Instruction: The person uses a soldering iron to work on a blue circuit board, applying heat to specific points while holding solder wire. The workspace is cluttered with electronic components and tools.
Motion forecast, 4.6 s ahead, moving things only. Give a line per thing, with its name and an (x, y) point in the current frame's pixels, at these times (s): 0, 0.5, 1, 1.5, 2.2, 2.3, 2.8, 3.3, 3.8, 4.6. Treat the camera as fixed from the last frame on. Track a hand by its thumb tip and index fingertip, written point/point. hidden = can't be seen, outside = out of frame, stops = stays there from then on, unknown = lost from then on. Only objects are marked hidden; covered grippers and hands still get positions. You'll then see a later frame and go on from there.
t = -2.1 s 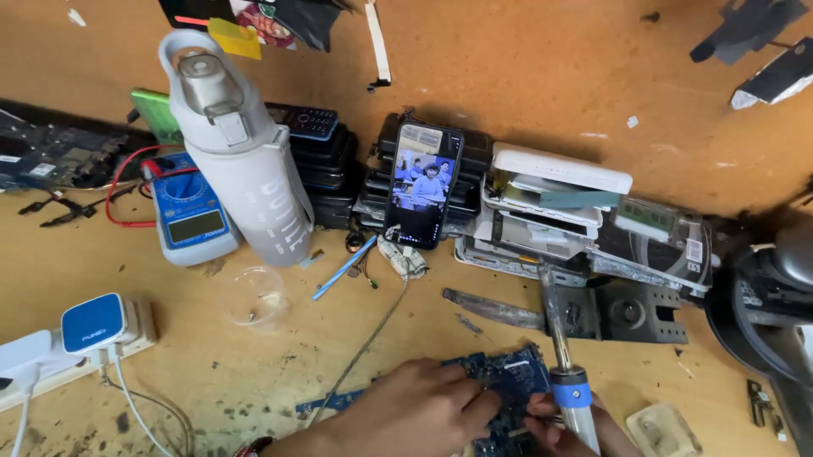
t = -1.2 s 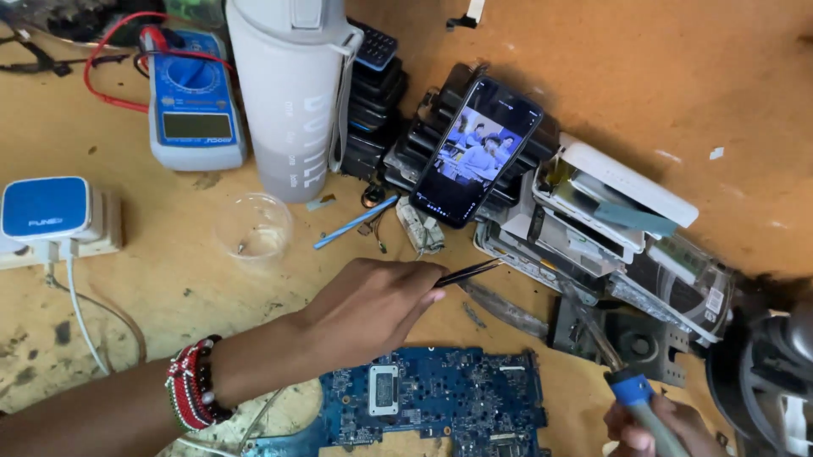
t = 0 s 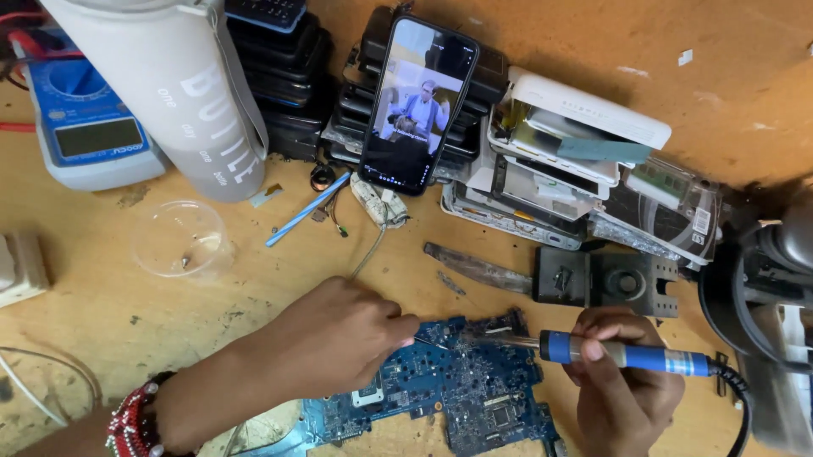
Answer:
left hand: (398, 339)/(390, 340) (385, 335)/(385, 342) (382, 338)/(386, 341) (389, 337)/(389, 340) (402, 339)/(394, 340) (402, 338)/(396, 340) (379, 338)/(390, 340) (386, 338)/(390, 339) (393, 339)/(391, 339) (384, 338)/(387, 340)

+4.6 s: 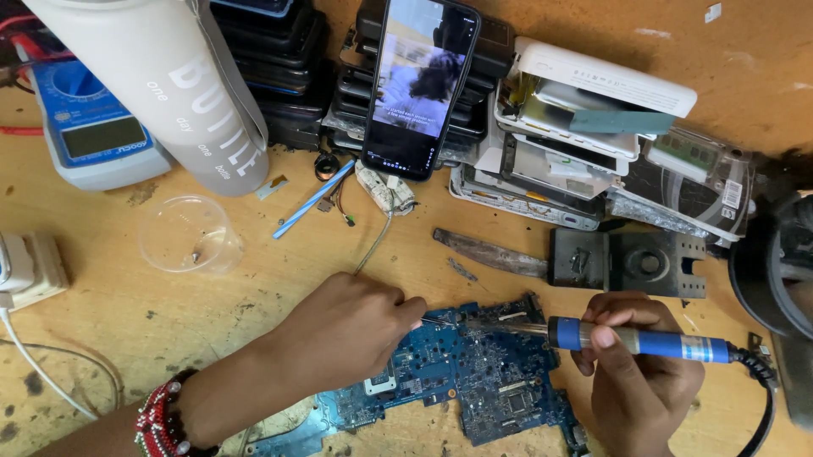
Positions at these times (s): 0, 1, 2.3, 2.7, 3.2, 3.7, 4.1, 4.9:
right hand: (600, 325)/(600, 325) (601, 325)/(600, 326) (603, 326)/(600, 326) (617, 329)/(617, 328) (610, 325)/(608, 325) stops

